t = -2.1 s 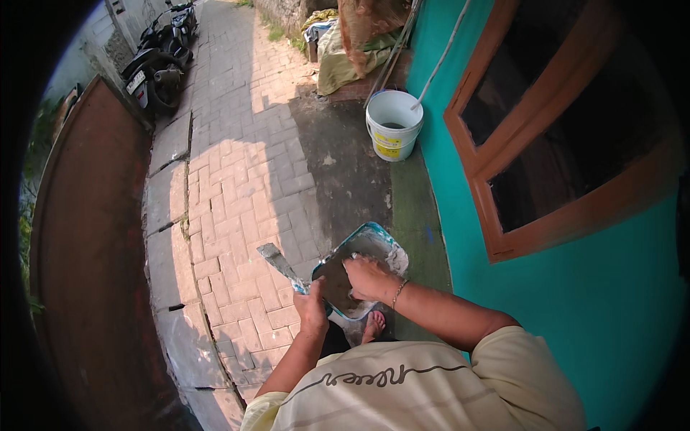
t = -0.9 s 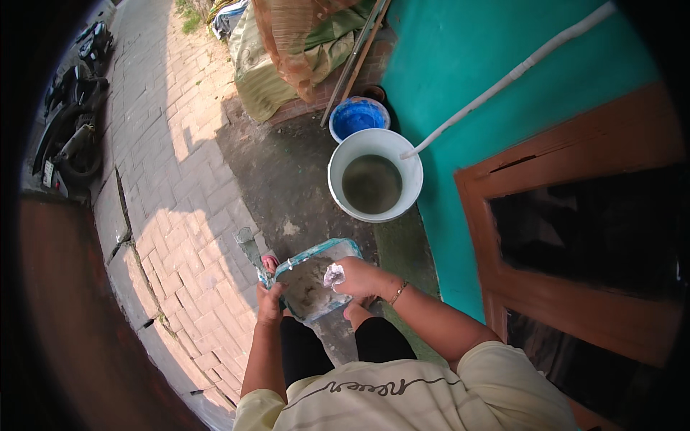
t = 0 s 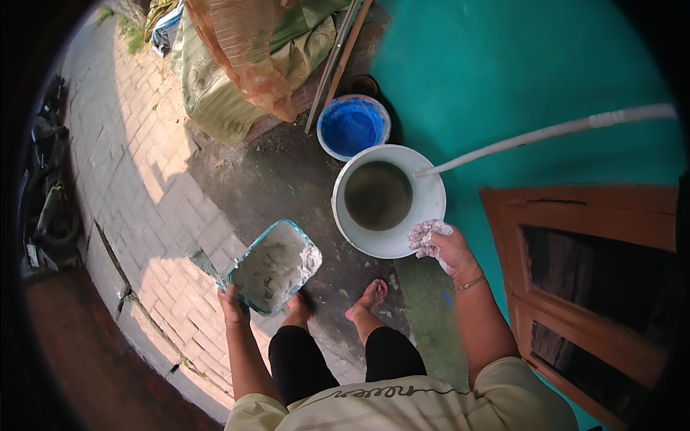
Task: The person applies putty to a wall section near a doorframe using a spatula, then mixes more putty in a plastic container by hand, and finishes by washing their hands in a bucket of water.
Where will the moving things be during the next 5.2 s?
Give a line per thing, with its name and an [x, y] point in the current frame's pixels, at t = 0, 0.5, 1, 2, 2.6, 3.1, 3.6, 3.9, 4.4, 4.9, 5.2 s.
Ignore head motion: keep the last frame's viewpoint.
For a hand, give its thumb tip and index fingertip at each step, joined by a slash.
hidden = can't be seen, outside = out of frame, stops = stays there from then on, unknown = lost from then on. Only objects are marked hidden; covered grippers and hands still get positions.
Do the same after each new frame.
teal plastic putty container: [275, 267] [273, 224] [264, 218] [276, 216] [279, 213] [281, 216] [287, 212] [294, 210] [291, 212] [293, 208] [298, 210]
metal putty knife: [207, 267] [221, 232] [218, 217] [222, 209] [226, 204] [225, 205] [229, 201] [238, 202] [235, 202] [235, 201] [240, 207]
left hand: [235, 285]/[233, 270] [242, 241]/[247, 234] [234, 230]/[236, 224] [241, 226]/[244, 219] [246, 223]/[248, 215] [245, 225]/[246, 217] [255, 222]/[252, 214] [263, 221]/[261, 214] [258, 223]/[259, 213] [261, 222]/[260, 212] [265, 226]/[264, 219]
right hand: [427, 235]/[417, 230] [383, 225]/[384, 218] [368, 212]/[370, 214] [375, 210]/[377, 212] [380, 202]/[381, 203] [390, 200]/[384, 202] [355, 177]/[345, 189] [308, 200]/[296, 202] [388, 203]/[383, 205] [351, 197]/[343, 208] [301, 214]/[291, 207]

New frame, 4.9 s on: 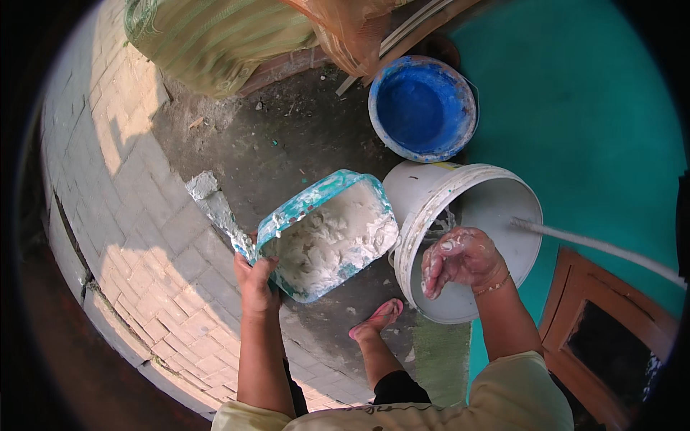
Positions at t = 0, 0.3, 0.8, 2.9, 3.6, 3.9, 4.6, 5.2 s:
teal plastic putty container: [327, 234] [331, 233] [309, 236] [316, 239] [307, 215] [292, 220] [294, 218] [291, 223]
metal putty knife: [220, 214] [227, 218] [207, 227] [239, 229] [246, 220] [301, 192] [315, 207] [312, 211]
left hand: [271, 260]/[264, 232] [275, 259]/[269, 239] [256, 263]/[252, 240] [276, 260]/[260, 250] [275, 232]/[264, 235] [311, 240]/[291, 229] [277, 217]/[273, 208] [293, 244]/[286, 238]
right hand: [445, 246]/[430, 265] [357, 267]/[336, 249] [441, 210]/[434, 212] [311, 245]/[312, 224] [256, 215]/[269, 205] [294, 205]/[295, 199] [315, 217]/[326, 202] [314, 219]/[320, 202]

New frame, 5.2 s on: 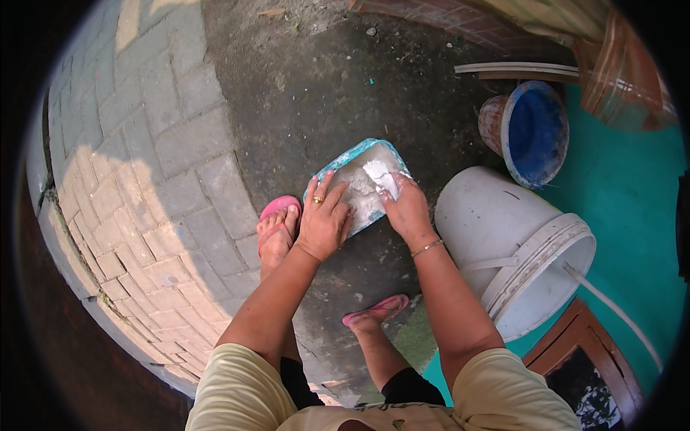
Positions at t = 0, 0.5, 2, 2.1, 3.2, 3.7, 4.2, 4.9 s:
metal putty knife: [384, 181] [381, 182] [376, 170] [375, 173] [371, 181] [369, 184] [350, 200] [373, 175]
left hand: [351, 214]/[346, 203] [320, 191]/[319, 177] [323, 178]/[321, 171] [323, 178]/[320, 172] [321, 184]/[317, 178] [323, 182]/[319, 177] [331, 181]/[324, 175] [328, 182]/[324, 177]
right hand: [385, 192]/[395, 175] [381, 193]/[392, 176] [382, 175]/[386, 171] [382, 177]/[386, 173] [373, 195]/[379, 183] [371, 195]/[377, 182] [354, 207]/[358, 202] [377, 184]/[381, 179]

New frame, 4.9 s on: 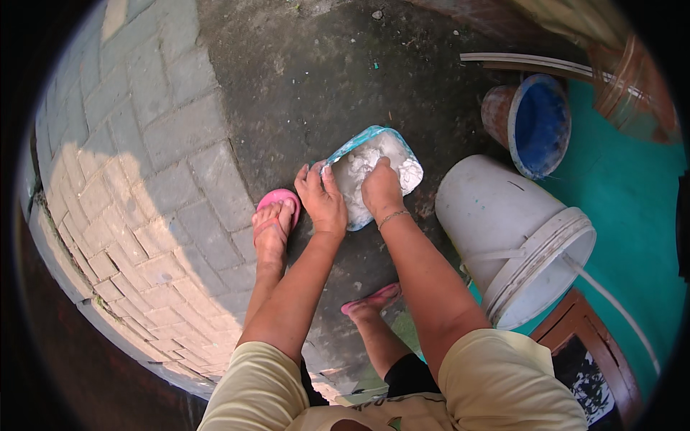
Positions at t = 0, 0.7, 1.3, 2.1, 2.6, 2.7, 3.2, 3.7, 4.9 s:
teal plastic putty container: [370, 178] [368, 177] [372, 178] [375, 178] [378, 175] [376, 177] [389, 173] [389, 174] [390, 180]
metal putty knife: [372, 163] [346, 174] [348, 167] [358, 180] [364, 188] [376, 169] [396, 176] hidden [420, 156]
left hand: [326, 171]/[322, 166] [326, 173]/[321, 167] [330, 175]/[327, 169] [332, 178]/[326, 175] [336, 181]/[331, 175] [337, 188]/[331, 181] [353, 189]/[346, 177] [349, 205]/[352, 174] [368, 188]/[348, 150]
right hand: [376, 172]/[379, 167] [354, 180]/[358, 176] [354, 173]/[359, 168] [391, 179]/[394, 177] [370, 195]/[374, 194] [380, 185]/[384, 182] [395, 198]/[402, 192] [403, 153]/[406, 150] [423, 176]/[426, 171]

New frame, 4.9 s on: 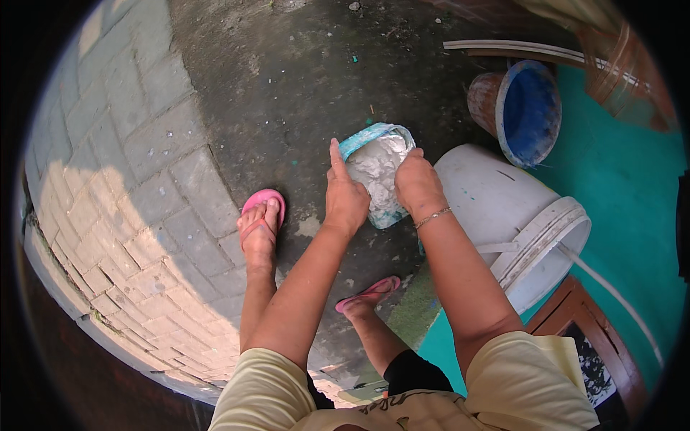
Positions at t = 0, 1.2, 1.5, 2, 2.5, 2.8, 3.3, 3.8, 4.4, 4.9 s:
metal putty knife: [408, 149] [412, 163] [405, 162] [396, 161] [400, 162] [385, 152] [384, 168] [382, 185] [371, 166] [396, 176]
left hand: [355, 184]/[332, 146] [351, 195]/[342, 158] [349, 191]/[340, 153] [355, 191]/[341, 154] [356, 192]/[339, 156] [350, 193]/[340, 155] [359, 191]/[342, 154] [354, 189]/[334, 155] [349, 190]/[331, 156] [356, 190]/[337, 156]
right hand: [411, 169]/[415, 163] [420, 177]/[421, 176] [419, 178]/[419, 178] [404, 173]/[406, 169] [407, 180]/[408, 173] [395, 156]/[396, 151] [372, 168]/[374, 164] [395, 202]/[395, 194] [383, 178]/[388, 174] [407, 188]/[408, 176]

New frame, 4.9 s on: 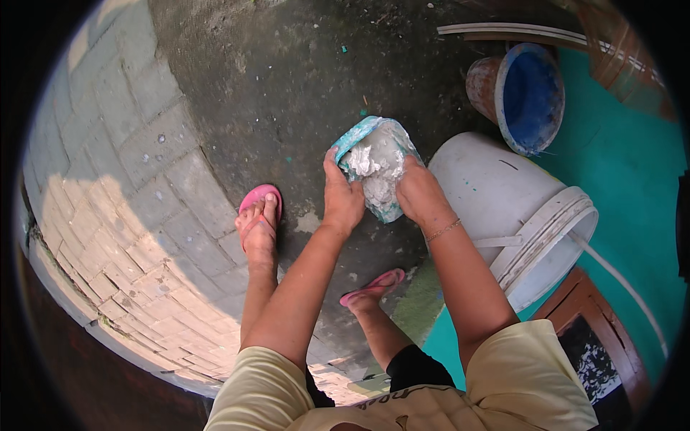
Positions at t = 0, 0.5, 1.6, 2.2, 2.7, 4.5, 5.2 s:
metal putty knife: [394, 168] [360, 157] [366, 161] [366, 172] [374, 161] [362, 190] hidden
left hand: [353, 183]/[332, 150] [358, 175]/[342, 147] [361, 161]/[335, 149] [353, 162]/[333, 150] [351, 163]/[329, 151] [343, 168]/[334, 154] [345, 165]/[336, 147]
right hand: [405, 180]/[407, 168] [374, 166]/[377, 156] [369, 168]/[371, 162] [371, 188]/[373, 183] [377, 174]/[378, 167] [366, 193]/[365, 193] [354, 171]/[355, 179]

